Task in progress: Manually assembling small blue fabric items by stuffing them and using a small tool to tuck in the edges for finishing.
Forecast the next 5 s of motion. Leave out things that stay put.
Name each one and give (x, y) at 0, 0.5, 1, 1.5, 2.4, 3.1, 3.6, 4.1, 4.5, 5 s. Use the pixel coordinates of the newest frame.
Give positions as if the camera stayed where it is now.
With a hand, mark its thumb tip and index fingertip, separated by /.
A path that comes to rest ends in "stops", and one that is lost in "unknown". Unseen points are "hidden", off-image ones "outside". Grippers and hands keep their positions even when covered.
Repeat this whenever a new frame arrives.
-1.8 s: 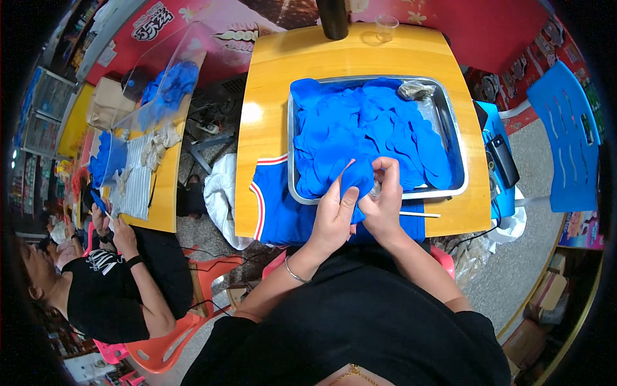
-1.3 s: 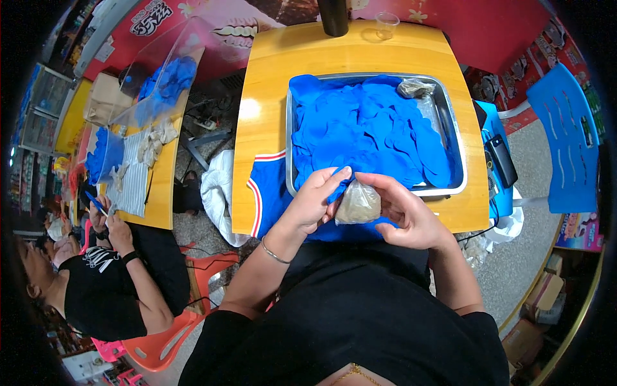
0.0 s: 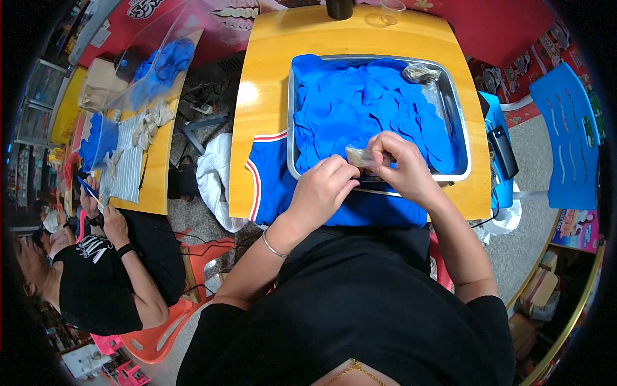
small clear bag of beige filling: (364, 157) (359, 171) (356, 198) (353, 204) (345, 208) (352, 208) (357, 208) (356, 221) stops
left hand: (358, 183)/(356, 175) (336, 193)/(338, 184) (339, 209)/(339, 205) (337, 204)/(336, 199) (338, 209)/(338, 207) (334, 204)/(336, 202) (340, 207)/(336, 205) (341, 213)/(338, 211) (343, 211)/(341, 208) (349, 212)/(343, 211)
right hand: (374, 163)/(384, 158) (354, 182)/(346, 148) (359, 203)/(353, 191) (353, 211)/(350, 196) (356, 211)/(353, 204) (355, 208)/(355, 202) (359, 214)/(357, 203) (363, 218)/(357, 214) (370, 219)/(361, 216) (365, 225)/(360, 220)

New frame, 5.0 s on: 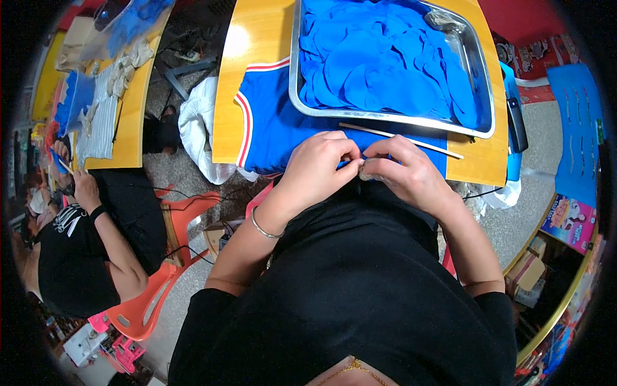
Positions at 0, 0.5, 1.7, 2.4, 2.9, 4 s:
small blue fabric pouch: (362, 160) (362, 169) hidden (356, 158) (349, 157) (350, 156)
small clear bag of beige filling: (368, 173) (378, 176) (365, 166) (372, 165) hidden (362, 153)
left hand: (361, 158)/(353, 157) (363, 163)/(357, 163) (357, 152)/(349, 150) (357, 156)/(356, 150) (346, 159)/(343, 156) (342, 156)/(338, 150)
right hand: (381, 175)/(376, 169) (384, 173)/(381, 163) (369, 162)/(375, 153) (381, 159)/(378, 148) (370, 161)/(375, 162) (372, 169)/(371, 147)

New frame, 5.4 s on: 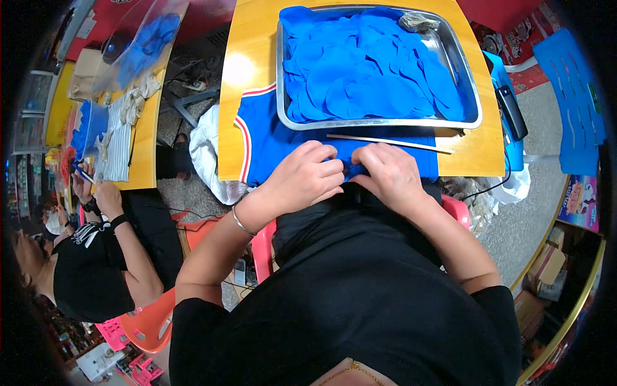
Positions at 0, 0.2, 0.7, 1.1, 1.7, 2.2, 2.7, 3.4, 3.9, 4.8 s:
small blue fabric pouch: (350, 170) (349, 169) (352, 165) (337, 170) (352, 170) (358, 179) (518, 203) (330, 135) (330, 136) (329, 124)
left hand: (341, 189)/(338, 176) (341, 189)/(335, 174) (339, 182)/(339, 157) (343, 179)/(343, 162) (349, 182)/(345, 167) (354, 201)/(344, 185) (231, 141)/(295, 86) (305, 127)/(335, 109) (345, 156)/(326, 113) (278, 124)/(331, 98)
right hand: (362, 175)/(364, 158) (359, 176)/(361, 161) (367, 182)/(366, 158) (347, 366)/outside (358, 181)/(358, 156) (364, 199)/(365, 177) (413, 154)/(416, 137) (331, 112)/(350, 100) (314, 154)/(323, 103) (338, 116)/(343, 91)

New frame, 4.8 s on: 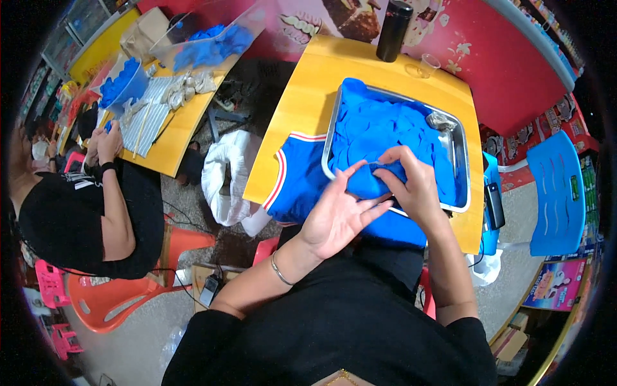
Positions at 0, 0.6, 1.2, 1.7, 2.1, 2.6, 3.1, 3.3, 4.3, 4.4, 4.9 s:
small blue fabric pouch: (371, 181) (376, 204) (394, 224) (364, 215) (347, 194) (344, 185) (363, 182) (365, 178) (358, 173) stops
thin wooden stick: (386, 213) (386, 213) (386, 213) (386, 213) (405, 205) (413, 198) (401, 190) (399, 193) (387, 199) stops
left hand: (338, 169)/(375, 164) (374, 206)/(375, 190) (330, 164)/(380, 161) (373, 223)/(383, 193) (346, 173)/(363, 171) (327, 160)/(353, 157) (352, 162)/(368, 154) (358, 163)/(367, 150) (357, 163)/(360, 145) (355, 161)/(359, 145) (362, 163)/(365, 148)
right hand: (379, 178)/(389, 162) (362, 221)/(375, 168) (404, 225)/(408, 199) (385, 190)/(376, 188) (399, 222)/(399, 209) (425, 221)/(423, 209) (409, 217)/(406, 203) (399, 219)/(398, 203) (384, 220)/(379, 210) (381, 221)/(375, 212) (380, 223)/(375, 214)

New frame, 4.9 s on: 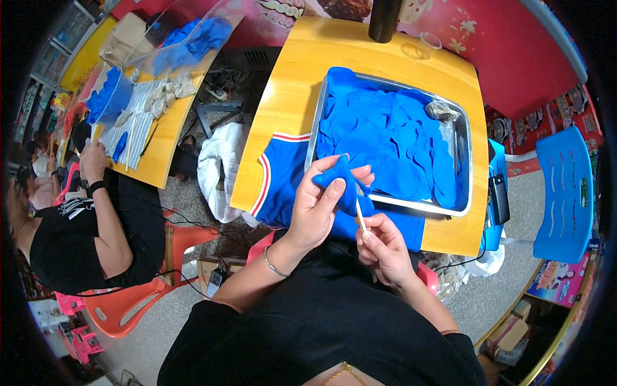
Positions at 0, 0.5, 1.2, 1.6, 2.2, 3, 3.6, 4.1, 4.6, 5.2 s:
small blue fabric pouch: (340, 185) (339, 188) (335, 187) (336, 188) (336, 181) (330, 181) (333, 184) (320, 181) (331, 182) (330, 190)
thin wooden stick: (362, 225) (360, 226) (382, 207) (382, 206) (371, 209) (364, 209) (371, 203) (357, 210) (360, 209) (404, 132)
left hand: (342, 177)/(347, 156) (335, 168)/(352, 158) (341, 175)/(351, 162) (339, 169)/(347, 162) (329, 161)/(337, 146) (318, 158)/(338, 149) (325, 164)/(339, 149) (305, 157)/(318, 141) (323, 159)/(332, 144) (313, 168)/(325, 159)
right hand: (367, 235)/(362, 224) (366, 232)/(362, 222) (392, 217)/(394, 204) (398, 215)/(395, 205) (379, 218)/(377, 207) (372, 215)/(369, 206) (379, 212)/(378, 200) (366, 218)/(361, 209) (364, 210)/(359, 207) (419, 156)/(419, 141)

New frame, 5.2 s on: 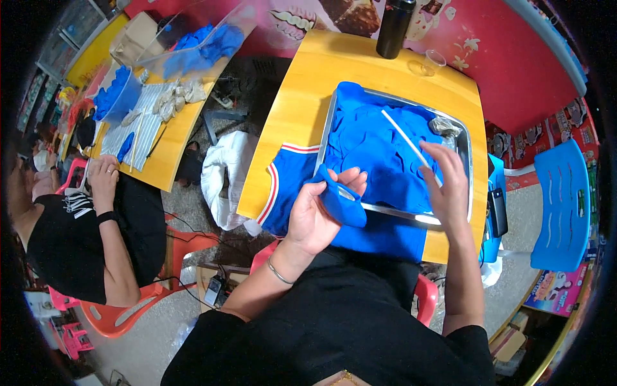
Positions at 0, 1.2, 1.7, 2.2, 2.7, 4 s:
small blue fabric pouch: (340, 200) (395, 235) (401, 230) (396, 223) (380, 219) (374, 191)
left hand: (325, 179)/(338, 170) (384, 246)/(385, 235) (390, 242)/(389, 231) (389, 224)/(386, 216) (381, 212)/(381, 208) (362, 178)/(392, 174)
right hand: (424, 171)/(426, 156) (408, 248)/(413, 239) (413, 240)/(427, 232) (412, 230)/(417, 214) (386, 213)/(392, 206) (392, 186)/(393, 183)

